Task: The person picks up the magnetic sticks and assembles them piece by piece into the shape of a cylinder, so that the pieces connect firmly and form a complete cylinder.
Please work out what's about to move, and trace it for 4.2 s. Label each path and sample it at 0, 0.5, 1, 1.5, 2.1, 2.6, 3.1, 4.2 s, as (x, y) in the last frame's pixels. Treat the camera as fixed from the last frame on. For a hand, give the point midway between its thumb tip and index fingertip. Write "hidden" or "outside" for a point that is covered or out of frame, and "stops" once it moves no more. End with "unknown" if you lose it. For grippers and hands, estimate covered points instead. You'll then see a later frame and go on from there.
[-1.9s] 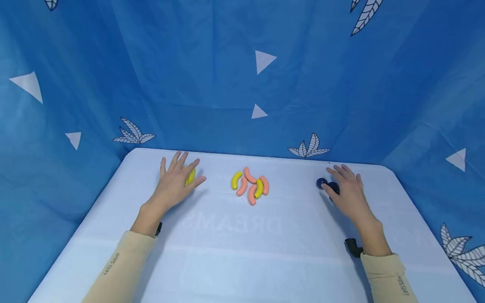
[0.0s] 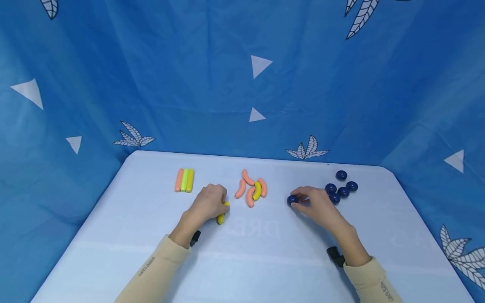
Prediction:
yellow curved magnetic stick: (223, 214) (241, 227) (239, 226) (231, 227) (214, 226) (213, 226) (213, 227) (219, 227)
dark blue magnetic ball: (293, 200) (270, 212) (255, 215) (248, 217) (229, 213) (223, 208) (222, 209) (226, 208)
dark blue magnetic ball: (330, 189) (330, 189) (330, 189) (330, 189) (329, 188) (328, 188) (329, 187) (271, 215)
left hand: (224, 210) (245, 224) (244, 224) (236, 224) (219, 224) (217, 218) (218, 220) (225, 215)
right hand: (292, 202) (267, 215) (251, 218) (258, 213) (301, 188) (324, 185) (327, 186) (268, 217)

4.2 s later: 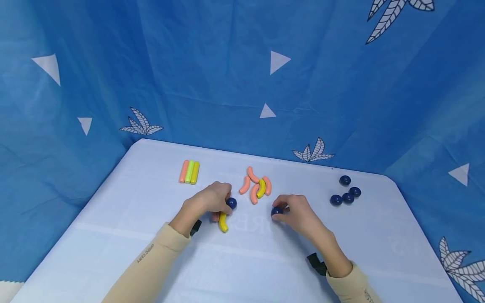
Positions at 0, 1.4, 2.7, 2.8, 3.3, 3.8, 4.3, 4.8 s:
yellow curved magnetic stick: (223, 221) (231, 222) (235, 230) (236, 231) (241, 232) stops
dark blue magnetic ball: (231, 203) (235, 203) (244, 211) (246, 213) (250, 214) stops
dark blue magnetic ball: (277, 212) (243, 233) (243, 244) (244, 246) (249, 247) stops
pink curved magnetic stick: (268, 185) (268, 185) (278, 191) (281, 194) (265, 209) (264, 212) stops
left hand: (230, 210) (239, 208) (248, 218) (250, 219) (253, 221) stops
right hand: (273, 215) (244, 224) (281, 196) (284, 199) (270, 213) (267, 215) (327, 184) (363, 186)

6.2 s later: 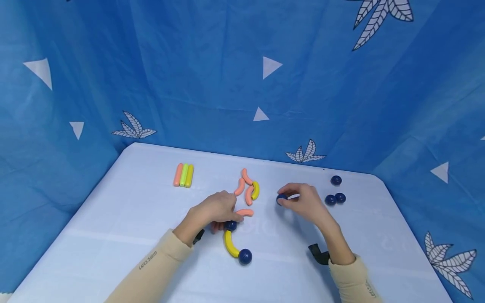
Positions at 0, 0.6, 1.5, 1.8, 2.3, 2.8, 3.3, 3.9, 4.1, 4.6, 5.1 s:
yellow curved magnetic stick: (230, 245) (229, 247) (225, 250) (226, 250) (232, 254) (240, 256) (242, 255) (248, 257) (247, 257) (249, 254) (254, 248)
dark blue magnetic ball: (230, 225) (230, 227) (227, 230) (228, 230) (232, 233) (238, 235) stops
dark blue magnetic ball: (245, 256) (244, 259) (241, 263) (241, 263) (248, 267) (259, 266) (260, 263) (267, 263) (268, 264) (268, 255) (271, 239)
dark blue magnetic ball: (282, 199) (258, 216) (255, 219) (257, 221) (260, 221) (262, 217) (263, 215) (261, 213) stops
yellow curved magnetic stick: (256, 190) (256, 190) (260, 190) (264, 191) (266, 191) (277, 213) (276, 220) (274, 219) (269, 217) (269, 214) (273, 223)
left hand: (235, 224) (241, 220) (239, 223) (242, 223) (245, 224) (248, 223) (248, 221) stops
right hand: (279, 199) (253, 219) (259, 189) (261, 191) (262, 191) (273, 212) (270, 222) (263, 221) (260, 230) (256, 237) (260, 229)

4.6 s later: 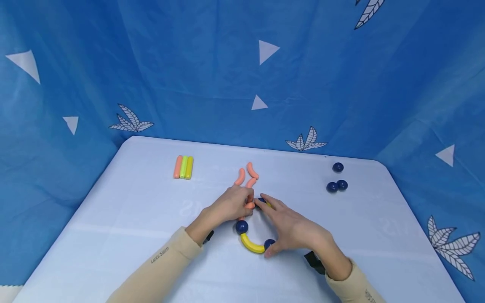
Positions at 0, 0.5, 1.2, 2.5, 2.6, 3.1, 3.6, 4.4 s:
yellow curved magnetic stick: (251, 245) (256, 239) (264, 235) (275, 228) (274, 229) (271, 241) (266, 241) (265, 245)
dark blue magnetic ball: (241, 226) (240, 226) (248, 229) (261, 237) (261, 239) (253, 244) (249, 237) (250, 235)
dark blue magnetic ball: (270, 245) (273, 229) (276, 220) (275, 208) (275, 208) (275, 223) (276, 227) (281, 234)
pink curved magnetic stick: (249, 206) (248, 206) (243, 214) (245, 228) (245, 228) (242, 229) (243, 221) (248, 220)
dark blue magnetic ball: (261, 201) (259, 204) (254, 200) (244, 209) (244, 209) (246, 211) (253, 206) (263, 208)
yellow curved magnetic stick: (270, 205) (274, 213) (270, 206) (259, 203) (259, 204) (261, 209) (267, 209) (273, 212)
pink straight magnetic stick: (178, 167) (178, 167) (178, 167) (179, 162) (179, 162) (173, 171) (214, 166) (263, 198)
left hand: (251, 211) (250, 211) (247, 213) (182, 165) (174, 163) (171, 172) (213, 168) (263, 206)
right hand: (257, 228) (261, 220) (268, 215) (264, 209) (264, 209) (266, 216) (270, 216) (259, 210)

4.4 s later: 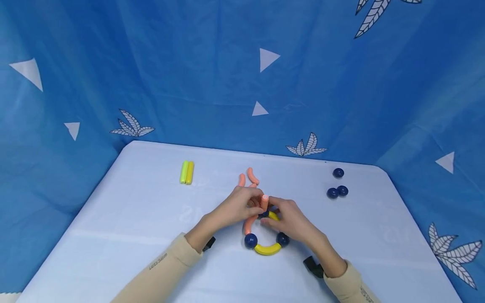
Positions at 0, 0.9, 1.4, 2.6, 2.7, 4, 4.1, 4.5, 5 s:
yellow curved magnetic stick: (267, 250) (274, 237) (282, 217) (279, 207) stops
dark blue magnetic ball: (251, 241) (264, 224) (271, 206) (274, 195) stops
dark blue magnetic ball: (283, 239) (292, 235) (299, 214) (296, 205) stops
pink curved magnetic stick: (249, 225) (267, 208) (274, 191) (278, 181) stops
dark blue magnetic ball: (264, 213) (280, 203) (287, 188) (285, 177) stops
yellow curved magnetic stick: (274, 217) (295, 223) (300, 203) (298, 192) stops
pink straight magnetic stick: (264, 203) (288, 194) (294, 178) (291, 169) stops
lime green straight magnetic stick: (184, 173) (184, 173) (185, 169) (271, 183) stops
yellow straight magnetic stick: (189, 173) (189, 173) (189, 173) (189, 173) (189, 173) (250, 153) (268, 161) (300, 194) (295, 196)
left hand: (264, 211) (172, 173) (180, 175) (269, 191) (265, 187) (249, 156) (268, 164) (301, 197) (295, 202)
right hand: (260, 215) (277, 206) (285, 189) (283, 179) stops

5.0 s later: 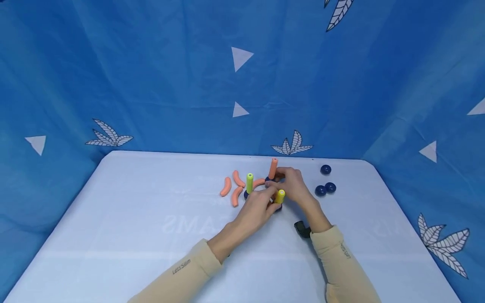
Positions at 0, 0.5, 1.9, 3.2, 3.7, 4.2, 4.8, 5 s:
dark blue magnetic ball: (330, 188) (330, 188) (330, 189) (280, 154) (278, 156) stops
dark blue magnetic ball: (321, 190) (321, 190) (321, 190) (321, 190) (321, 190) (321, 190) (321, 190) (300, 194)
left hand: (281, 203) (262, 198) (254, 196) stops
right hand: (268, 181) (268, 181) (332, 186) (279, 153) (278, 154) (283, 150) (305, 180) (308, 196)

